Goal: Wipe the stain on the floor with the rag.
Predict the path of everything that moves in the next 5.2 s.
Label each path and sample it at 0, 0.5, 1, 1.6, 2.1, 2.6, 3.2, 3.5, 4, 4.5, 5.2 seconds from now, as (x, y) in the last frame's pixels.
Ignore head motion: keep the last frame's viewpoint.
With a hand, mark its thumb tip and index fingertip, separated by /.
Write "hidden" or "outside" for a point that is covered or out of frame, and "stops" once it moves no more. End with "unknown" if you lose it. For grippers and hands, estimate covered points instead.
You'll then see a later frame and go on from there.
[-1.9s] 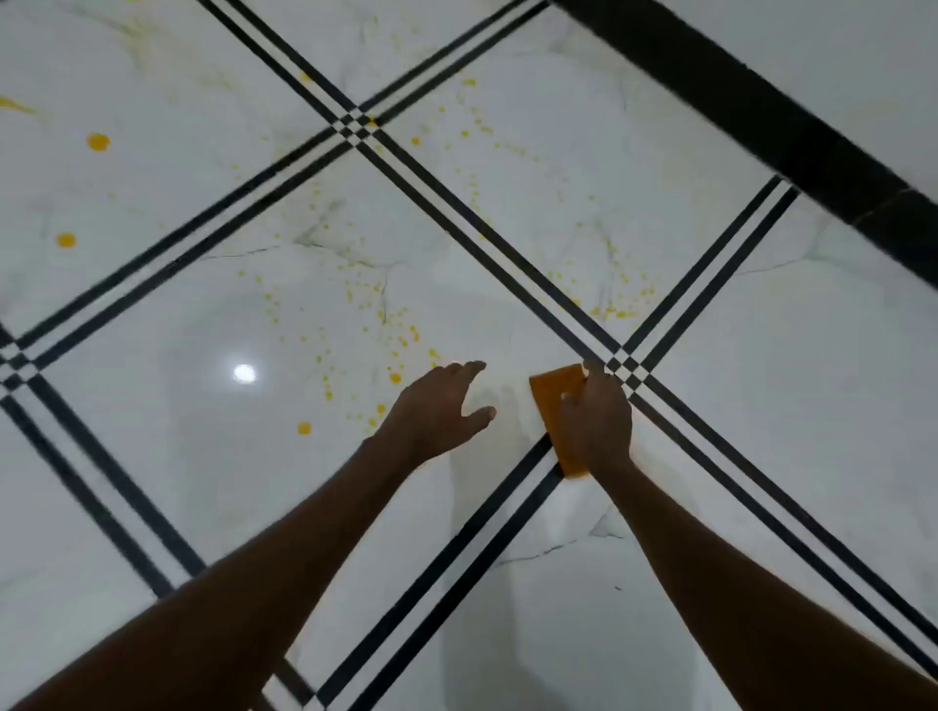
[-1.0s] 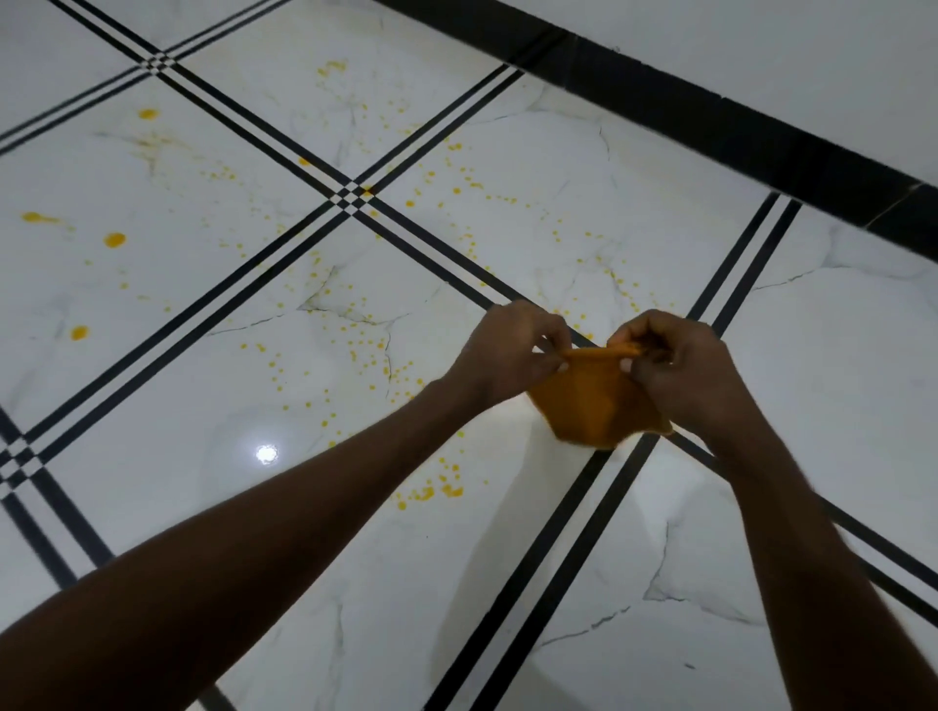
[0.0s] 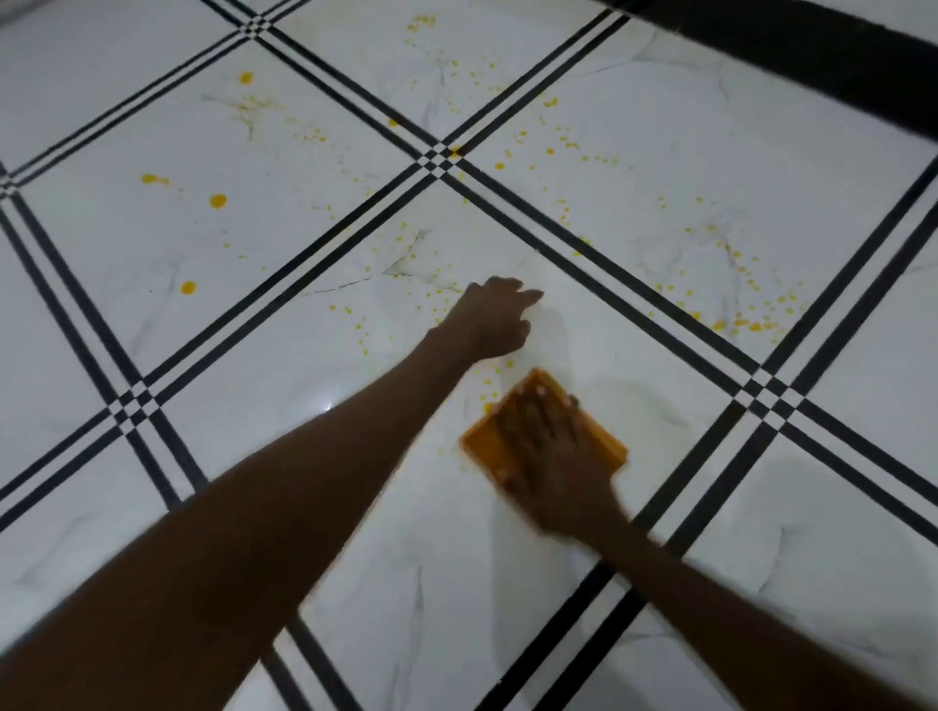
orange rag: (542, 449) (461, 430) (436, 382) (496, 334) (448, 341) (415, 254) (355, 334) (404, 250) (409, 316) (374, 369) (516, 338)
left hand: (525, 319)/(537, 284) (319, 444)/(282, 388) (312, 460)/(275, 400) (283, 437)/(255, 396) (250, 406)/(206, 377) (254, 407)/(206, 375) (254, 405)/(205, 373) (254, 407)/(204, 374) (253, 407)/(208, 375) (254, 408)/(213, 378) (398, 344)/(373, 300)
right hand: (508, 457)/(512, 398) (435, 451)/(427, 392) (409, 399)/(406, 347) (456, 337)/(488, 292) (408, 339)/(437, 296) (377, 245)/(410, 215) (322, 339)/(342, 291) (365, 246)/(397, 217) (373, 315)/(400, 273) (338, 384)/(355, 328) (478, 344)/(508, 298)

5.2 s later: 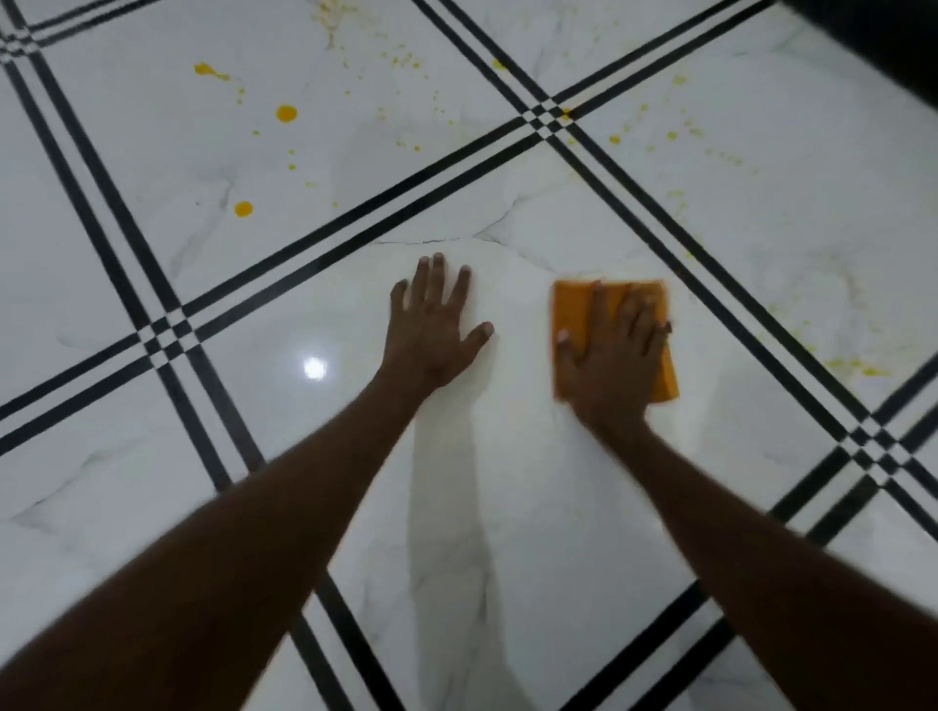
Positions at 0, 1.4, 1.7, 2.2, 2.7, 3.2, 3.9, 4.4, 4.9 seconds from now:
orange rag: (613, 340) (639, 294) (615, 233) (669, 315) (671, 339) (662, 336) (709, 314) (935, 394) (781, 278)
left hand: (484, 324)/(459, 269) (479, 321)/(452, 265) (479, 323)/(452, 267) (479, 322)/(454, 271) (531, 348)/(511, 279) (547, 368)/(513, 278) (569, 293)/(547, 266) (615, 362)/(608, 277) (622, 362)/(614, 265)
right hand: (570, 339)/(610, 295) (606, 274)/(656, 250) (579, 233)/(605, 192) (632, 314)/(660, 272) (631, 344)/(647, 292) (694, 343)/(731, 326) (674, 307)/(668, 298) (884, 363)/(925, 340) (750, 276)/(764, 242)

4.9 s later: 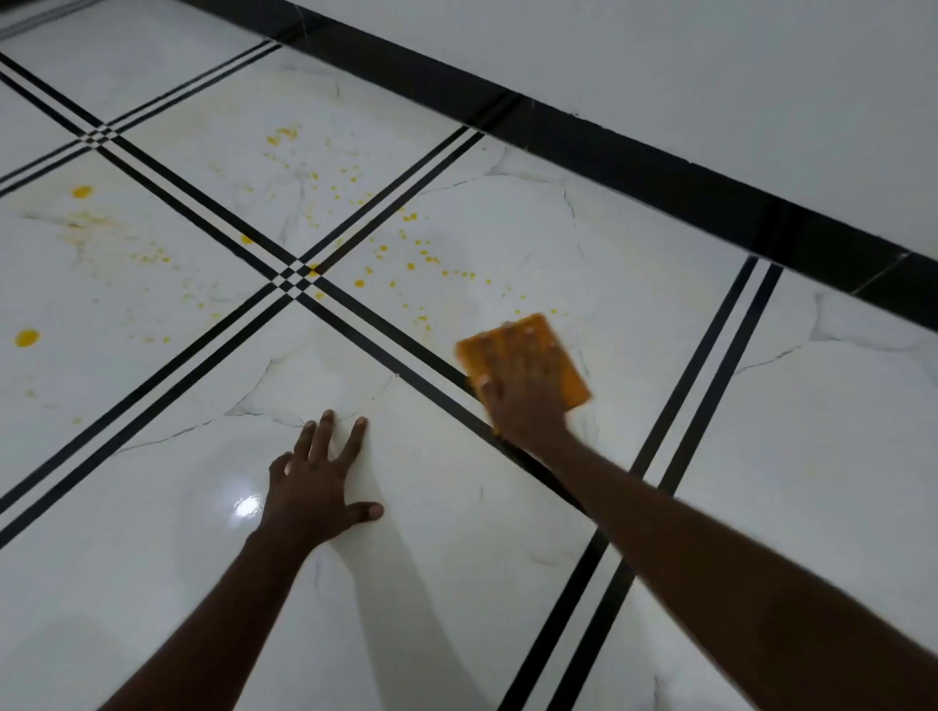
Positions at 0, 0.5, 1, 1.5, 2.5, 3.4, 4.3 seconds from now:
orange rag: (522, 372) (458, 377) (447, 372) (426, 366) (345, 306) (349, 266) (348, 300)
left hand: (385, 502)/(355, 411) (385, 500)/(358, 409) (377, 472)/(328, 373) (353, 455)/(314, 361) (320, 435)/(267, 348) stops
right hand: (493, 379)/(502, 342) (424, 392)/(428, 348) (407, 389)/(409, 341) (384, 381)/(392, 335) (303, 321)/(318, 278) (314, 277)/(328, 246) (317, 314)/(327, 277)

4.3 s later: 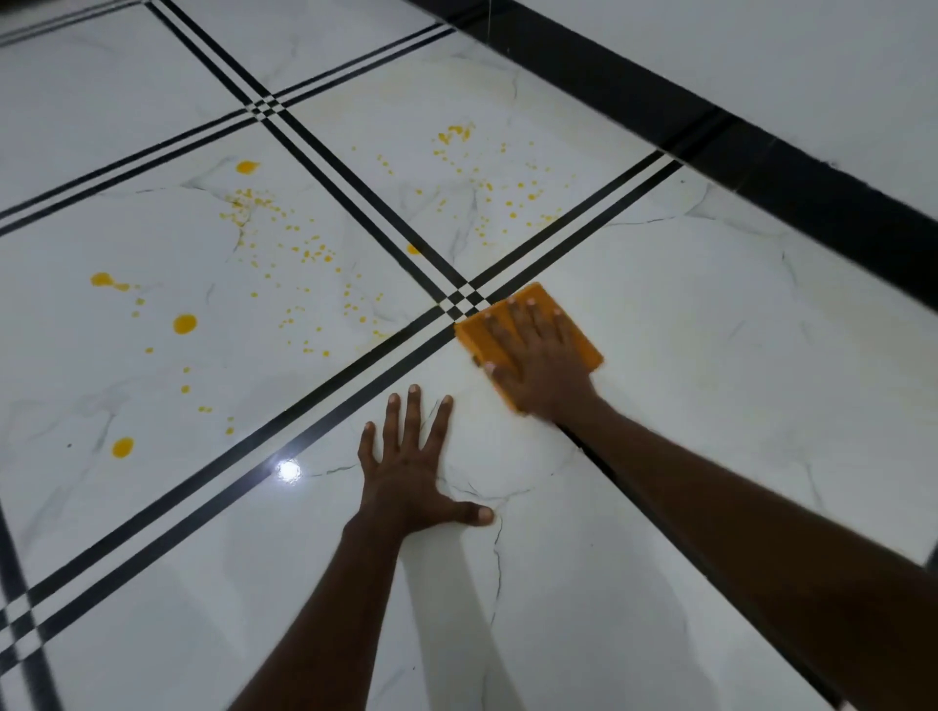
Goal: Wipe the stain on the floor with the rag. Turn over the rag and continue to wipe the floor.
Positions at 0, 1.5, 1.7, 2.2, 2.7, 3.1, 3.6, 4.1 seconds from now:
orange rag: (528, 346) (306, 530) (298, 533) (280, 476) (209, 415) outside (125, 412) (119, 353)
left hand: (495, 513)/(440, 393) (191, 655)/(156, 567) (185, 638)/(164, 581) (280, 584)/(227, 520) outside unknown
right hand: (494, 357)/(505, 314) (248, 548)/(267, 496) (340, 495)/(370, 466) (259, 430)/(288, 421) (242, 246)/(226, 291) unknown

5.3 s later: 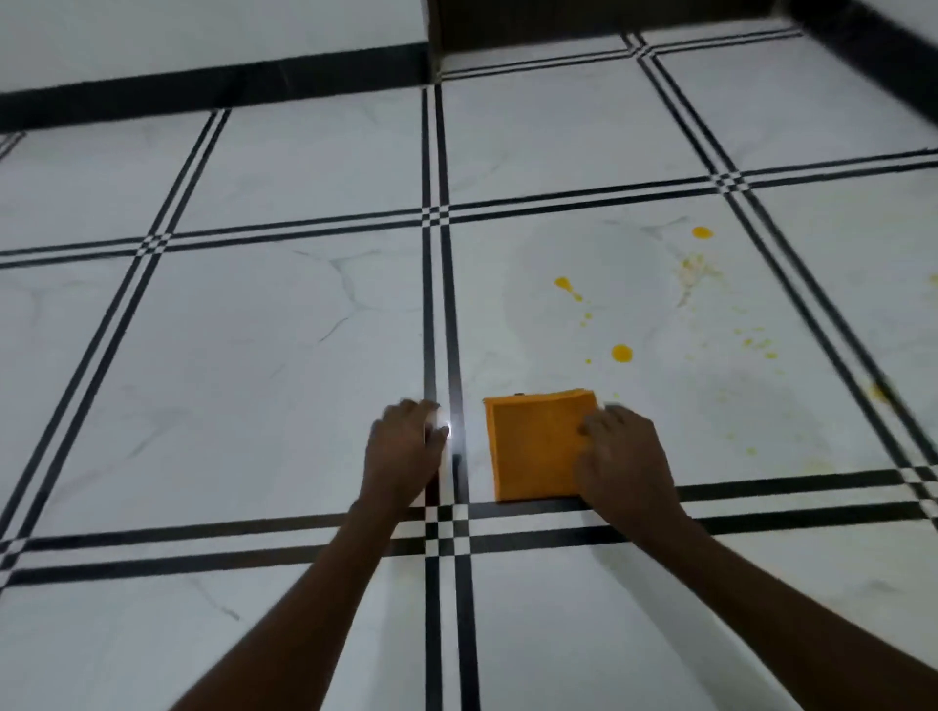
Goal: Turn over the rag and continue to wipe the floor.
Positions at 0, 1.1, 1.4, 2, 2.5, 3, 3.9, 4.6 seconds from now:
orange rag: (547, 446) (588, 341) (591, 458) (695, 463) (706, 430) (692, 407) (575, 343) (557, 327)
left hand: (446, 428)/(435, 409) (447, 426)/(416, 387) (449, 425)/(418, 392) (606, 414)/(590, 369) (607, 410)/(589, 364) (605, 409)/(592, 366) (503, 345)/(470, 311) (502, 346)/(468, 310)
right hand: (590, 451)/(591, 444) (563, 340)/(585, 308) (564, 457)/(584, 401) (666, 453)/(698, 408) (676, 420)/(714, 383) (665, 403)/(686, 358) (557, 339)/(578, 301) (543, 336)/(536, 295)

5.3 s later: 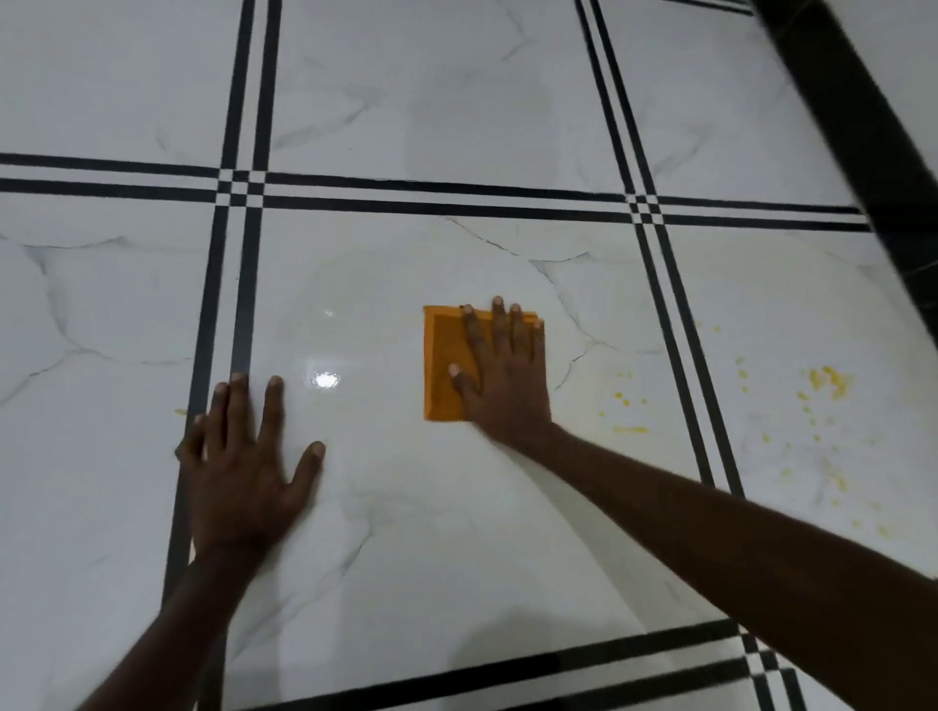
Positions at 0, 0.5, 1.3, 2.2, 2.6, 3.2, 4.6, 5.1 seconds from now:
orange rag: (484, 365) (532, 493) (644, 380) (695, 472) (633, 492) (747, 514) (667, 430) (663, 406)
left hand: (311, 444)/(267, 384) (310, 440)/(267, 393) (491, 513)/(422, 390) (485, 508)/(431, 417) (484, 537)/(448, 444) (509, 459)/(488, 380) (552, 464)/(572, 353) (548, 476)/(575, 351)
right hand: (457, 367)/(475, 313) (507, 491)/(529, 428) (627, 373)/(655, 339) (710, 472)/(721, 456) (617, 485)/(638, 438) (724, 502)/(775, 483) (616, 411)/(645, 362) (630, 381)/(665, 347)

